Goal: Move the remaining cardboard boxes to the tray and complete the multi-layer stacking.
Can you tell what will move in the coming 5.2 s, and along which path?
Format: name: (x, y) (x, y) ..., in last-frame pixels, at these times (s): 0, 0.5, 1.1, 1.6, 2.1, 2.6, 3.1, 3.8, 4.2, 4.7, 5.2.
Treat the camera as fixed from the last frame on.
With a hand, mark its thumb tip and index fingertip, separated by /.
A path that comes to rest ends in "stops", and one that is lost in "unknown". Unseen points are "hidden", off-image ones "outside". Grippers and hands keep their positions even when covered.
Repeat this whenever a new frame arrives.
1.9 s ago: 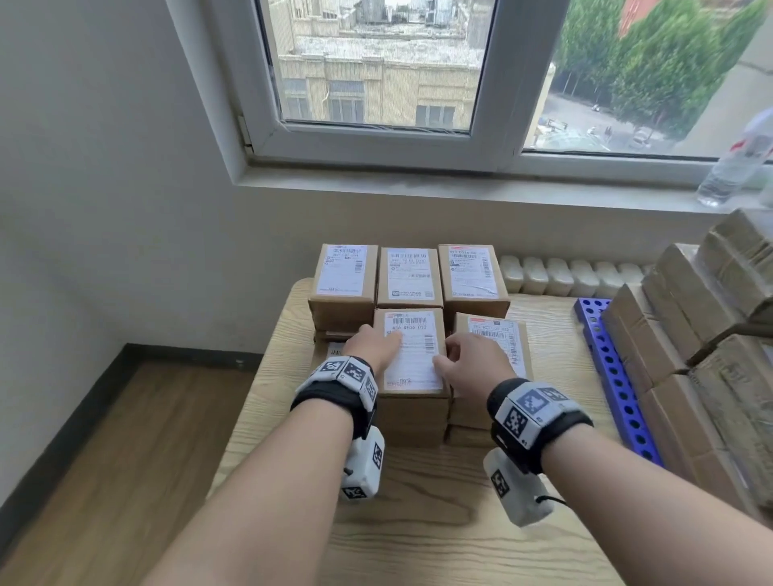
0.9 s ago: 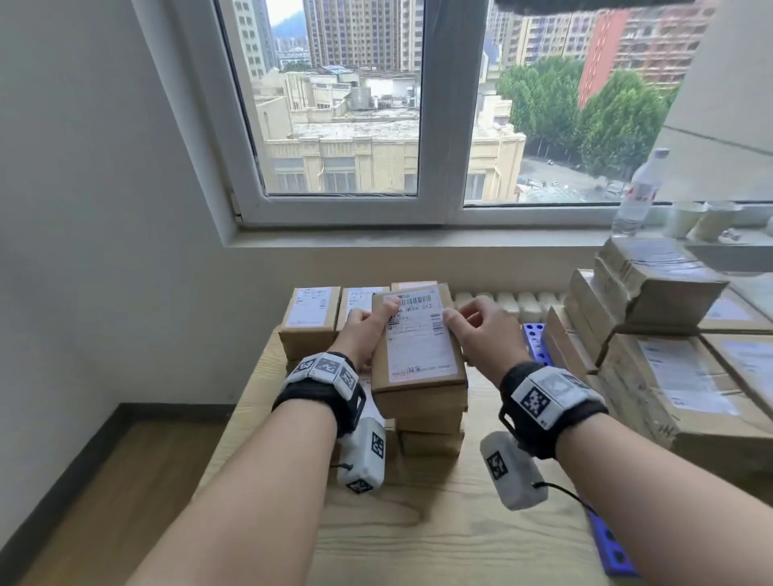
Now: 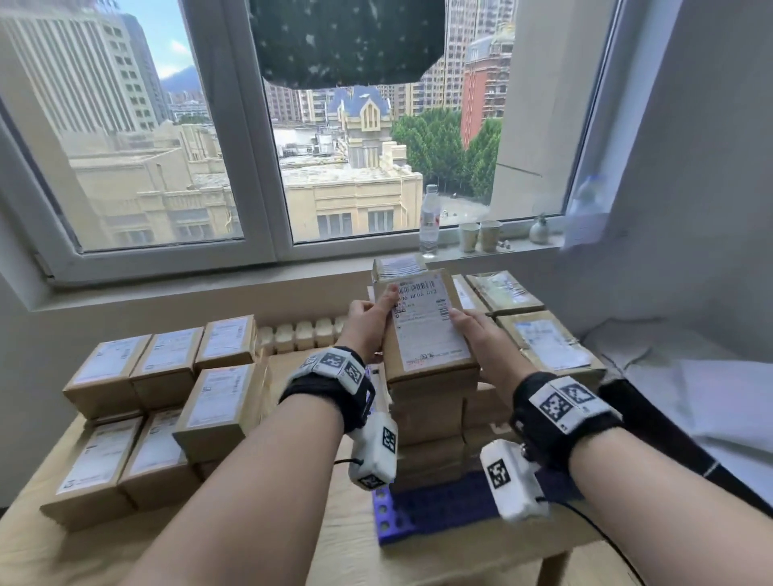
cardboard box with white label: (426, 331) (465, 254) (466, 249) (457, 273) stops
left hand: (395, 285)/(383, 309) (444, 206)/(431, 240) (433, 231)/(417, 234) (437, 266)/(425, 254) (440, 267)/(426, 255) (430, 259)/(422, 250) (380, 286)/(385, 279) (255, 343)/(261, 338) (176, 378)/(177, 374) (196, 381)/(187, 377) (215, 384)/(206, 397)
right hand: (446, 306)/(446, 312) (482, 234)/(481, 245) (480, 231)/(481, 249) (473, 256)/(468, 273) (472, 260)/(467, 269) (463, 257)/(462, 250) (436, 269)/(433, 273) (293, 341)/(296, 347) (222, 378)/(229, 370) (236, 382)/(254, 372) (231, 380)/(255, 376)

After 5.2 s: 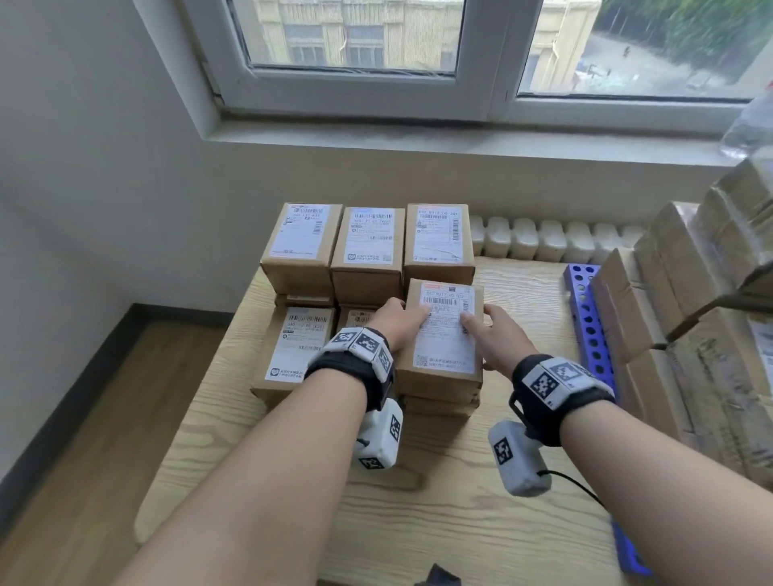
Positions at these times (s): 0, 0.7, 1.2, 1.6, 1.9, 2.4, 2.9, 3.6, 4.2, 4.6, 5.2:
cardboard box with red-marked white label: (443, 336) (473, 345) (576, 355) outside outside outside outside outside outside outside outside
left hand: (430, 303)/(405, 308) (456, 298)/(420, 304) (571, 285)/(513, 274) outside/(739, 232) outside unknown
right hand: (459, 309)/(476, 302) (502, 319)/(523, 309) (645, 343)/(652, 326) outside outside unknown

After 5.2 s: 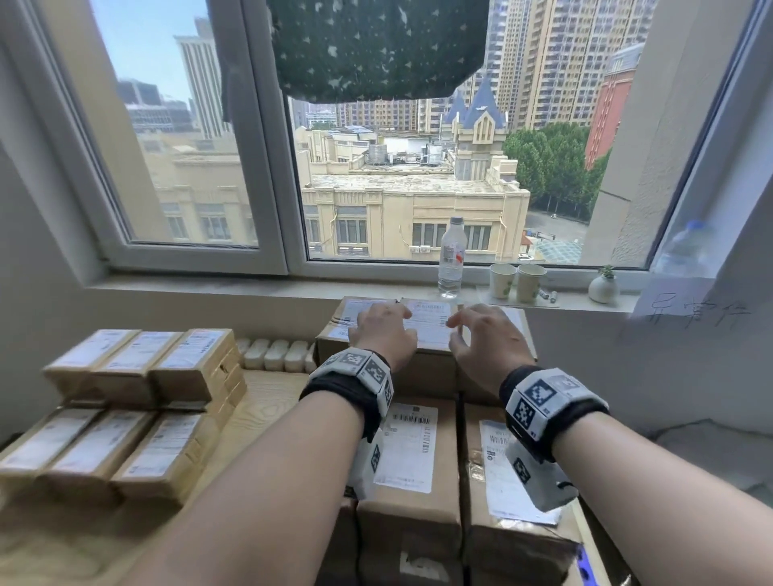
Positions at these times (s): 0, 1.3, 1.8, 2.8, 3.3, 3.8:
cardboard box with white label: (89, 358) (89, 358) (89, 358) (86, 351) (97, 357) (68, 356)
left hand: (409, 327)/(408, 311) outside outside (46, 348)/(45, 341) (77, 355)/(78, 364) (32, 338)/(57, 355)
right hand: (450, 329)/(446, 319) (17, 429)/(22, 419) (15, 400)/(24, 391) (73, 362)/(84, 354) (83, 358)/(81, 363) (57, 361)/(74, 354)

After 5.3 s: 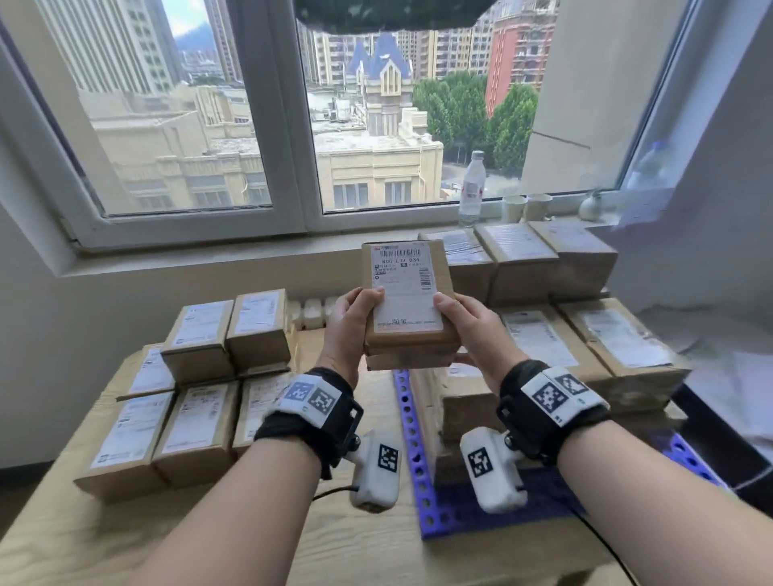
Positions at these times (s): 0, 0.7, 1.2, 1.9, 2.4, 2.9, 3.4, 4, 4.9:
cardboard box with white label: (407, 297) (479, 313) stops
cardboard box with white label: (198, 335) (198, 335) (198, 335) (198, 335) (198, 335) (198, 335) (199, 330) (182, 325) (248, 341)
left hand: (384, 290)/(385, 293) (455, 304)/(460, 320) (449, 301)/(448, 318) (399, 306)/(387, 306) (252, 337)/(250, 326) (163, 322)/(163, 317) (179, 338)/(174, 333) (166, 319)/(171, 339) (218, 321)/(231, 334)
right hand: (433, 293)/(438, 294) (508, 311)/(499, 324) (499, 309)/(494, 320) (431, 297)/(425, 287) (291, 348)/(289, 325) (201, 342)/(212, 328) (204, 338)/(214, 328) (184, 328)/(191, 320) (275, 343)/(277, 331)

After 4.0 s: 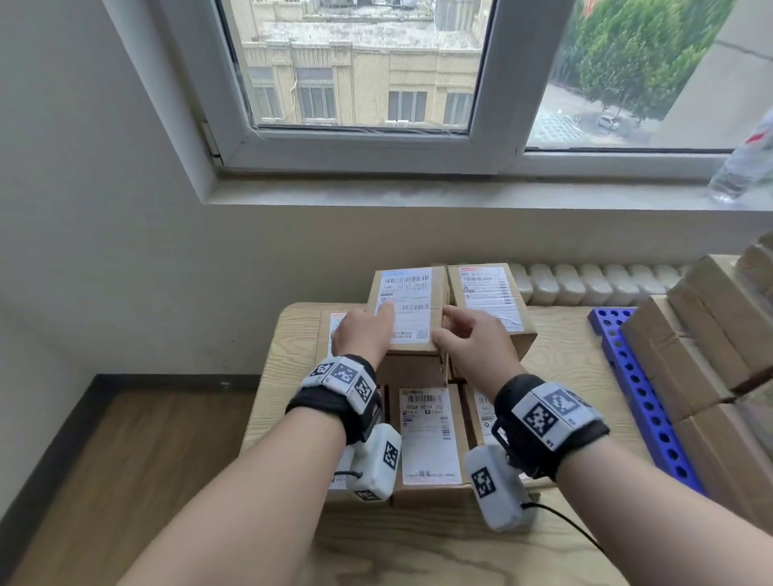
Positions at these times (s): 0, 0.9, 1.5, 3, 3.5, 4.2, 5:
cardboard box with white label: (407, 313) (660, 423) outside outside outside outside outside
left hand: (387, 301)/(379, 322) (659, 404)/(564, 377) outside outside outside outside outside/(567, 510)
right hand: (435, 329)/(433, 314) (759, 458)/(755, 434) unknown

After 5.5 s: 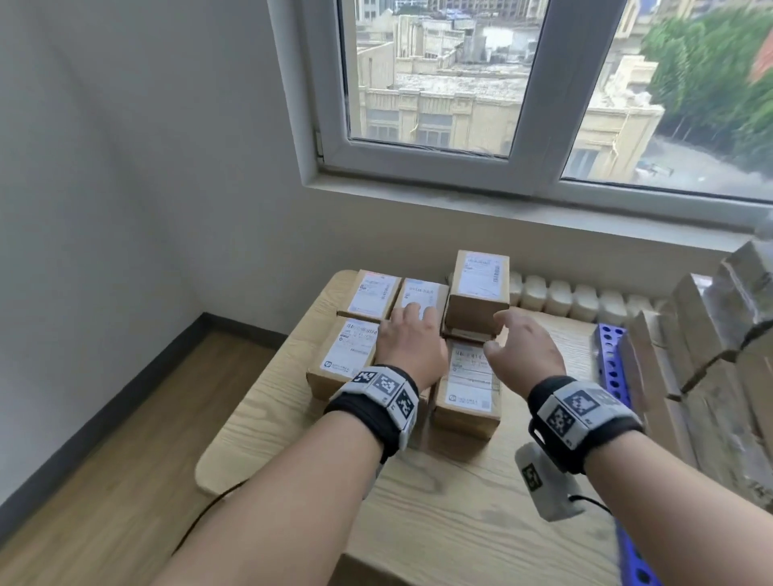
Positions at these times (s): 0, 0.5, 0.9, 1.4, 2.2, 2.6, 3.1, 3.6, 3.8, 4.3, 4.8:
cardboard box with red-marked wrinkled label: (478, 286) (478, 286) (480, 284) (475, 294) (529, 362) (688, 362) outside outside outside outside outside
left hand: (438, 334)/(433, 310) (461, 295)/(452, 277) (465, 289)/(456, 283) (461, 291)/(442, 287) (521, 333)/(490, 331) (706, 324)/(608, 307) outside outside outside outside outside
right hand: (491, 340)/(495, 313) (486, 300)/(500, 286) (495, 294)/(494, 304) (500, 308)/(499, 312) (584, 397)/(577, 412) outside outside outside outside outside outside

